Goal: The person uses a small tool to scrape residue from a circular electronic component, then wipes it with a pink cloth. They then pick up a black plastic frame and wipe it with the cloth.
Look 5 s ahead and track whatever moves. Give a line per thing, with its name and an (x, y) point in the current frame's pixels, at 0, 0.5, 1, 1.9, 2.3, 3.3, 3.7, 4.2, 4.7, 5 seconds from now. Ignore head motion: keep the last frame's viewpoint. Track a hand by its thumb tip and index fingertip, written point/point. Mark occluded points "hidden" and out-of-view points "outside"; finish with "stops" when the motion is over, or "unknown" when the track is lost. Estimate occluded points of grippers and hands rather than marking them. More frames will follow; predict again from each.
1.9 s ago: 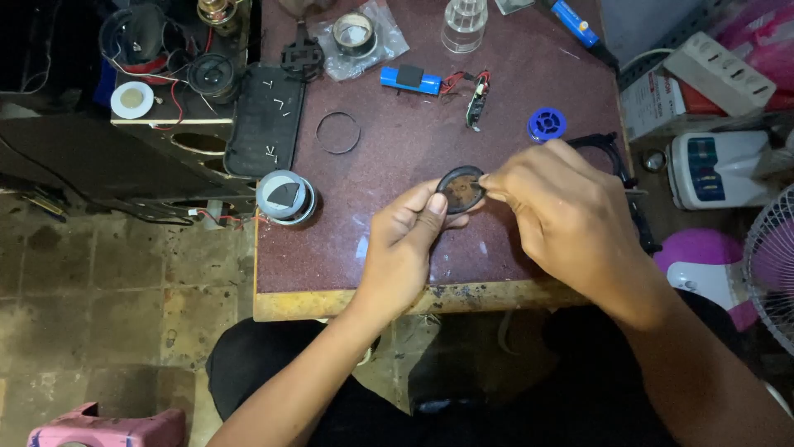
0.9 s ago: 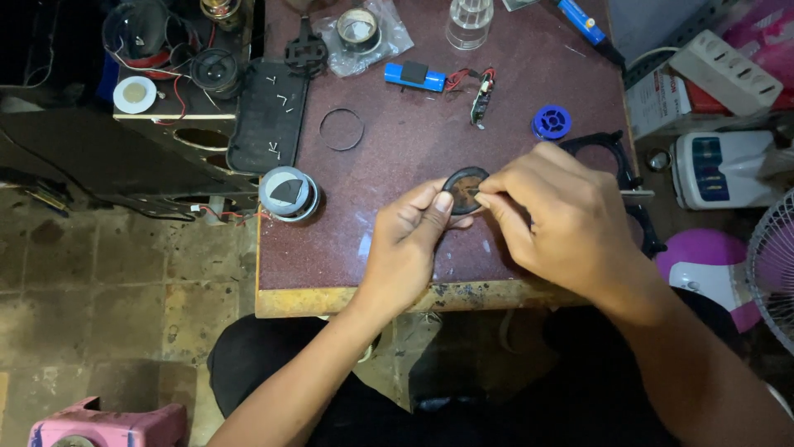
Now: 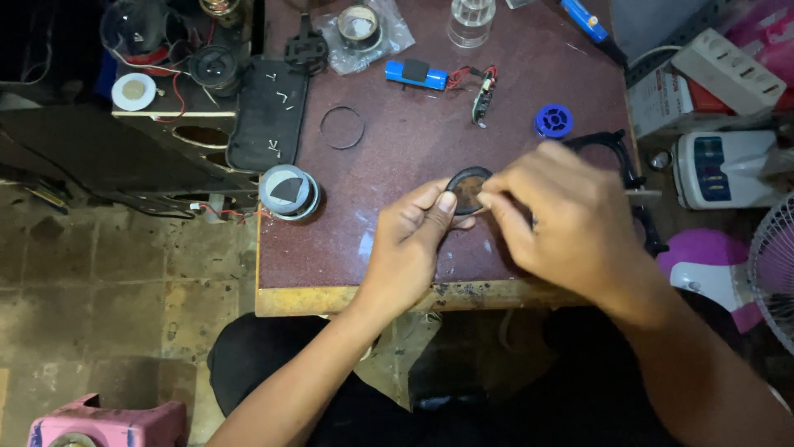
right hand: (487, 188)/(499, 197) (487, 187)/(494, 198) (485, 187)/(495, 195) (485, 190)/(497, 202) (483, 197)/(497, 210) (485, 185)/(491, 189) (480, 189)/(488, 191) (489, 179)/(495, 181) (486, 181)/(498, 188) (480, 190)/(490, 195)

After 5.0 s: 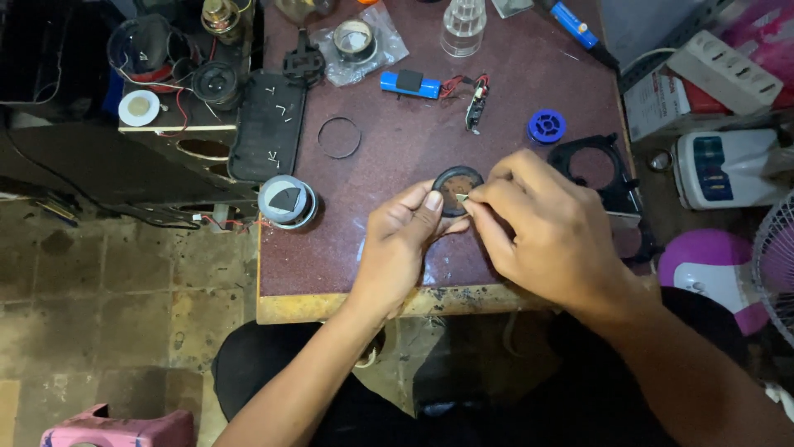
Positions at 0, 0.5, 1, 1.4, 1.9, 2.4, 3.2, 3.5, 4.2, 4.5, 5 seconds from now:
silver utility knife: (463, 197) (461, 198) (466, 191) (459, 194) (461, 190) (468, 184) (467, 200) (475, 188) (470, 187) (475, 181) (484, 173)
left hand: (442, 195)/(463, 196) (444, 197)/(467, 189) (446, 198)/(469, 192) (448, 199)/(472, 184) (445, 199)/(466, 189) (448, 198)/(472, 186) (446, 198)/(469, 186) (444, 196)/(468, 186) (444, 196)/(467, 186) (441, 195)/(467, 184) (434, 188)/(463, 178)
right hand: (471, 195)/(480, 200) (471, 198)/(479, 198) (470, 189)/(486, 193) (465, 193)/(475, 194) (466, 188)/(479, 190) (474, 183)/(485, 184) (476, 198)/(487, 205) (481, 188)/(490, 187) (476, 190)/(487, 190) (482, 184)/(492, 180) (508, 178)/(495, 173)

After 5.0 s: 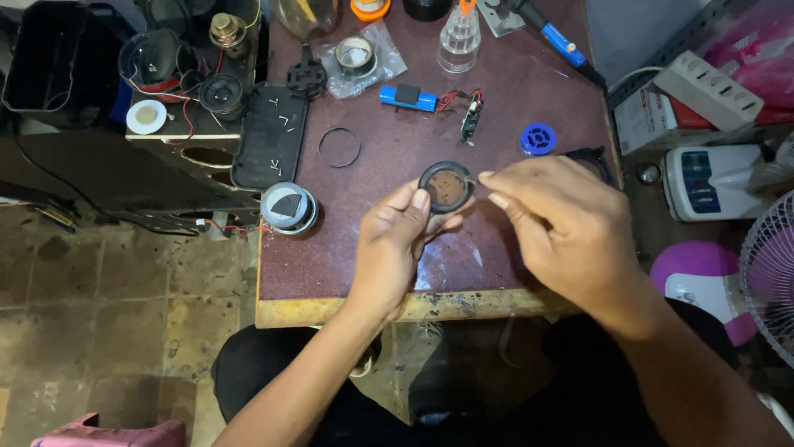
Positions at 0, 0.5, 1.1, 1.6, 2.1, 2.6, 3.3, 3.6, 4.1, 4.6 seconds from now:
round black-rimmed speaker diaphragm: (445, 187) (434, 180) (435, 183) (436, 188) (438, 189) (442, 195) (446, 198) (449, 200) stops
silver utility knife: (476, 181) (456, 185) (454, 186) (452, 198) (455, 196) (458, 199) (463, 201) stops
left hand: (430, 195)/(457, 186) (425, 190)/(440, 173) (427, 191)/(440, 182) (427, 192)/(440, 185) (430, 195)/(442, 191) (437, 200)/(445, 200) (440, 204)/(445, 209) (442, 205)/(450, 208) (440, 206)/(451, 206) (443, 209)/(449, 214)
right hand: (499, 186)/(486, 181) (475, 200)/(463, 183) (469, 199)/(459, 185) (461, 202)/(466, 185) (462, 200)/(459, 192) (464, 202)/(466, 199) (469, 201)/(466, 198) (469, 203)/(469, 202) (470, 207)/(468, 204) (477, 207)/(466, 202)

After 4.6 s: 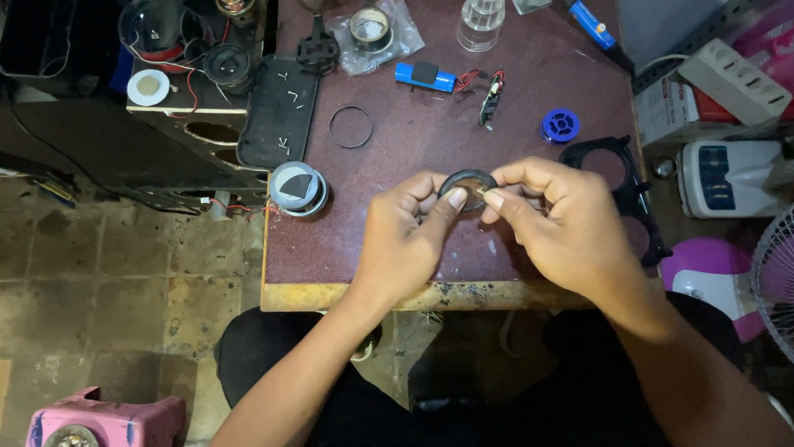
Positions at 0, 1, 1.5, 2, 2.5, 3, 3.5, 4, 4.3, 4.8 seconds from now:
round black-rimmed speaker diaphragm: (469, 190) (432, 170) (443, 175) (469, 168) (407, 177) (392, 185) (397, 187) (400, 191) (397, 196) (422, 195)
silver utility knife: (483, 194) (480, 164) (528, 181) stops
pink cloth: hidden hidden outside outside (465, 271) (413, 347) (415, 288) (429, 329) (418, 359) (528, 274)
left hand: (461, 195)/(467, 201) (421, 176)/(432, 173) (429, 180)/(442, 183) (447, 168)/(467, 152) (385, 175)/(417, 168) (358, 189)/(388, 178) (364, 192)/(389, 178) (365, 200)/(394, 179) (365, 201)/(393, 183) (394, 194)/(421, 179)
right hand: (496, 195)/(485, 190) (505, 163)/(500, 151) outside unknown

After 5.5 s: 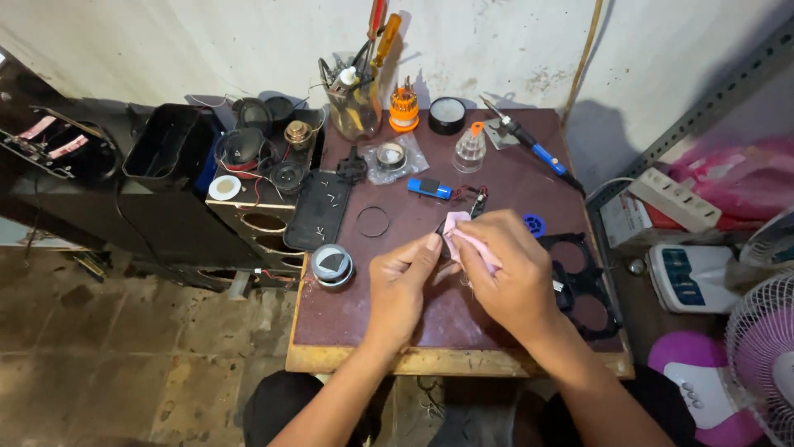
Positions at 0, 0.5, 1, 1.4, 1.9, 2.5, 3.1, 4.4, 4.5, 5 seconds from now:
round black-rimmed speaker diaphragm: (443, 232) (451, 237) (444, 240) (460, 251) (441, 254) (429, 249) (441, 247) (456, 270) (457, 283) (463, 255)
pink cloth: (469, 240) (455, 253) (533, 262) (498, 273) (471, 284) (485, 272) (460, 289) (494, 284) (490, 284) (494, 277)
left hand: (439, 236)/(450, 228) (433, 245)/(444, 239) (425, 236)/(444, 237) (449, 248)/(462, 252) (444, 249)/(441, 271) (422, 233)/(424, 257) (440, 246)/(439, 257) (454, 274)/(447, 281) (454, 286)/(451, 290) (458, 259)/(461, 262)
right hand: (457, 238)/(453, 230) (455, 257)/(446, 257) (517, 252)/(512, 242) (477, 253)/(478, 231) (465, 253)/(461, 266) (487, 240)/(474, 239) (458, 260)/(459, 271) (467, 262)/(479, 275) (463, 270)/(475, 282) (483, 244)/(487, 258)

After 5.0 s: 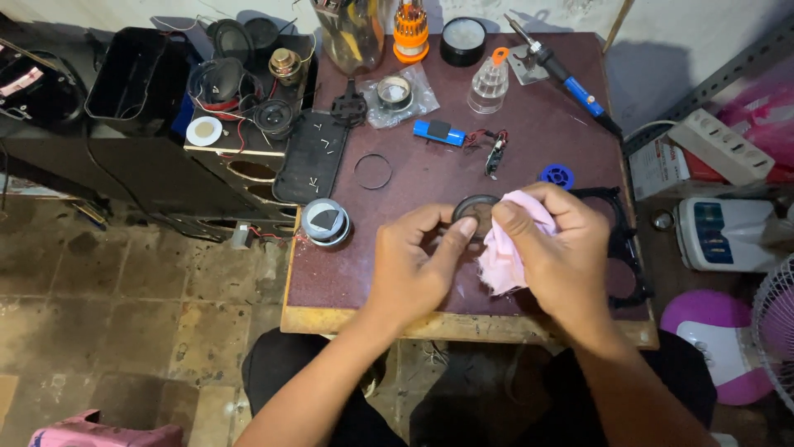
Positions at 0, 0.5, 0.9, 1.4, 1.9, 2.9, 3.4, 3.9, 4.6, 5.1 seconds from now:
round black-rimmed speaker diaphragm: (476, 216) (468, 269) (475, 220) (462, 262) (482, 241) (473, 237) (473, 224) (493, 231) (492, 245) (491, 243)
pink cloth: (511, 242) (497, 249) (514, 243) (499, 248) (533, 236) (501, 213) (534, 249) (540, 266) (537, 277) (535, 278)
left hand: (470, 222)/(473, 225) (470, 269)/(460, 277) (483, 228)/(484, 231) (474, 272)/(473, 276) (483, 257)/(470, 264) (484, 244)/(480, 248) (475, 236)/(473, 235) (467, 233)/(466, 231) (466, 239)/(469, 238) (468, 236)/(472, 236)
right hand: (501, 203)/(505, 219) (469, 244)/(482, 251) (499, 206)/(501, 218) (468, 238)/(479, 250) (523, 218)/(522, 199) (510, 220)/(497, 209) (522, 213)/(515, 207) (517, 236)/(515, 232) (522, 242)/(511, 249) (519, 245)/(507, 251)

